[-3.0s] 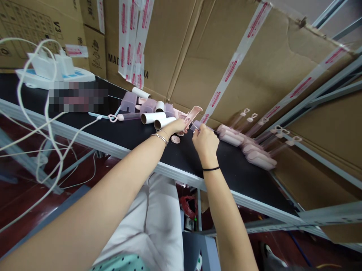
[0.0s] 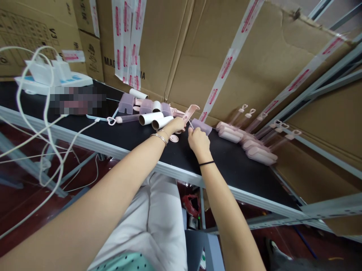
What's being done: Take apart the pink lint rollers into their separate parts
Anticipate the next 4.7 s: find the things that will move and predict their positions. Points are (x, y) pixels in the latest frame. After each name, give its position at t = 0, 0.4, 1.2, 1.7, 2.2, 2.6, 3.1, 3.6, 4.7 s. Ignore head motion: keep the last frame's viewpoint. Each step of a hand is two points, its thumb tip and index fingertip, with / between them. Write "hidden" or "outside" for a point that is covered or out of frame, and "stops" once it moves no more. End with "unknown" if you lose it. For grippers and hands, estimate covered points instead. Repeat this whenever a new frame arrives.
pink lint roller frame: (190, 114) (191, 114) (190, 116) (190, 116) (196, 120) (190, 113) (191, 116) stops
left hand: (188, 120)/(187, 127) (189, 116)/(187, 127) (188, 121)/(188, 129) (187, 122)/(185, 128) (192, 127)/(190, 130) (189, 124)/(187, 127) (189, 124)/(187, 130) (189, 122)/(187, 128) (185, 126)/(183, 129)

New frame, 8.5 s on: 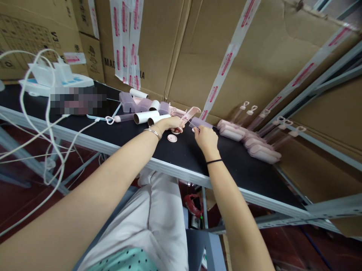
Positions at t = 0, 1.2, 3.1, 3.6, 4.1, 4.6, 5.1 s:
pink lint roller frame: (190, 114) (188, 116) (184, 109) (175, 116) (175, 116) hidden hidden
small thin screwdriver: (195, 127) (191, 126) (201, 131) (211, 125) (213, 125) (234, 116) (228, 123)
translucent purple loop handle: (176, 112) (175, 112) (98, 110) (97, 105) (154, 100) hidden hidden
left hand: (184, 128)/(183, 128) (179, 133)/(180, 128) (189, 107)/(186, 110) (123, 123)/(117, 112) (160, 103)/(167, 104) (188, 130)/(190, 125) (187, 126)/(190, 126)
right hand: (195, 129)/(198, 132) (192, 128)/(195, 131) (200, 133)/(203, 136) (209, 129)/(210, 133) (212, 130)/(212, 132) (232, 120)/(233, 120) (227, 127)/(230, 124)

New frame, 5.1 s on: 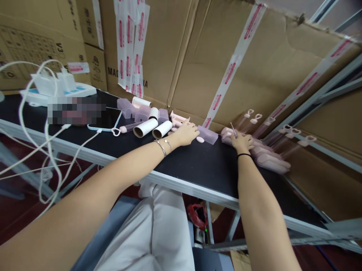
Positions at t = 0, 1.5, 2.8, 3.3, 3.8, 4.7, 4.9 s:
small thin screwdriver: (234, 130) hidden (222, 117) (215, 122) (220, 118) (219, 126) (212, 132)
pink lint roller frame with loop handle: (232, 139) hidden (199, 107) (208, 118) (214, 113) (190, 100) (185, 99)
translucent purple roller cover: hidden (216, 147) (205, 132) stops
white adhesive paper roll: hidden hidden (204, 109) (213, 121) (219, 118) (216, 129) (209, 136)
left hand: (193, 134)/(195, 134) (202, 146)/(210, 137) (203, 119)/(200, 116) (209, 140)/(204, 126) (207, 136)/(207, 118) (184, 118)/(185, 111) (187, 116)/(187, 113)

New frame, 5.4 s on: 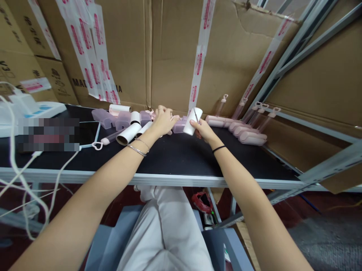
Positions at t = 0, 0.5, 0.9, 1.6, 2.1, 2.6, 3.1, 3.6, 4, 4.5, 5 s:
small thin screwdriver: (196, 117) (196, 115) (197, 115) (201, 113) (188, 122) (188, 127) (190, 122) (190, 119) (189, 122) (185, 124) (178, 128)
pink lint roller frame with loop handle: (160, 114) (170, 122) stops
white adhesive paper roll: (193, 121) (194, 118) (195, 118) (197, 115) (177, 110) (177, 113) (180, 116) (174, 124) (174, 126) (169, 123) (164, 120)
round pink end cap: hidden hidden hidden hidden (176, 99) (176, 102) (175, 111) (178, 117) (177, 119) (187, 136) (188, 142)
left hand: (178, 119)/(174, 115) (186, 133)/(187, 125) (188, 131)/(190, 123) (190, 129)/(191, 115) (183, 112)/(181, 112) (183, 114)/(177, 106) (183, 115)/(178, 109) (183, 122)/(179, 114) (183, 125)/(180, 116) unknown
right hand: (190, 120)/(192, 125) (190, 117)/(193, 122) (191, 117)/(193, 121) (193, 115)/(196, 116) (183, 124)/(186, 107) (183, 126)/(185, 109) (185, 124)/(187, 114) (193, 122)/(192, 125) (193, 123)/(193, 126) (188, 126)/(185, 126) (180, 131)/(175, 129)

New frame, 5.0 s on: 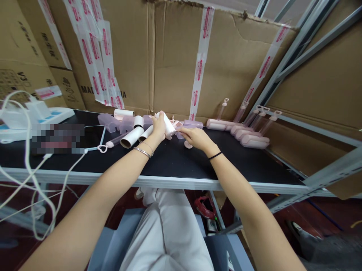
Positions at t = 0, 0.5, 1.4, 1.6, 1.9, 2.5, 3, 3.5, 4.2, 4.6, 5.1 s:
small thin screwdriver: (179, 132) (181, 134) (179, 137) (184, 131) (189, 128) (198, 130) (192, 131) (185, 125) (185, 132) stops
pink lint roller frame with loop handle: (171, 127) (171, 127) (171, 127) (171, 127) (170, 127) (170, 126) (181, 113) (181, 117) (183, 121) (183, 121) (185, 124)
white adhesive paper roll: (166, 124) (163, 122) (156, 117) (164, 118) (182, 121) (190, 134) (184, 135) stops
left hand: (162, 109)/(160, 113) (158, 107)/(156, 111) (148, 104)/(147, 106) unknown
right hand: (182, 134)/(177, 132) (181, 136)/(180, 137) (182, 139)/(181, 139) (184, 134)/(184, 131) (182, 131)/(185, 123) (195, 137)/(195, 132) (191, 137)/(193, 130) (188, 128)/(186, 129) (189, 128)/(190, 130) (189, 130)/(190, 133) (188, 132)/(189, 136)

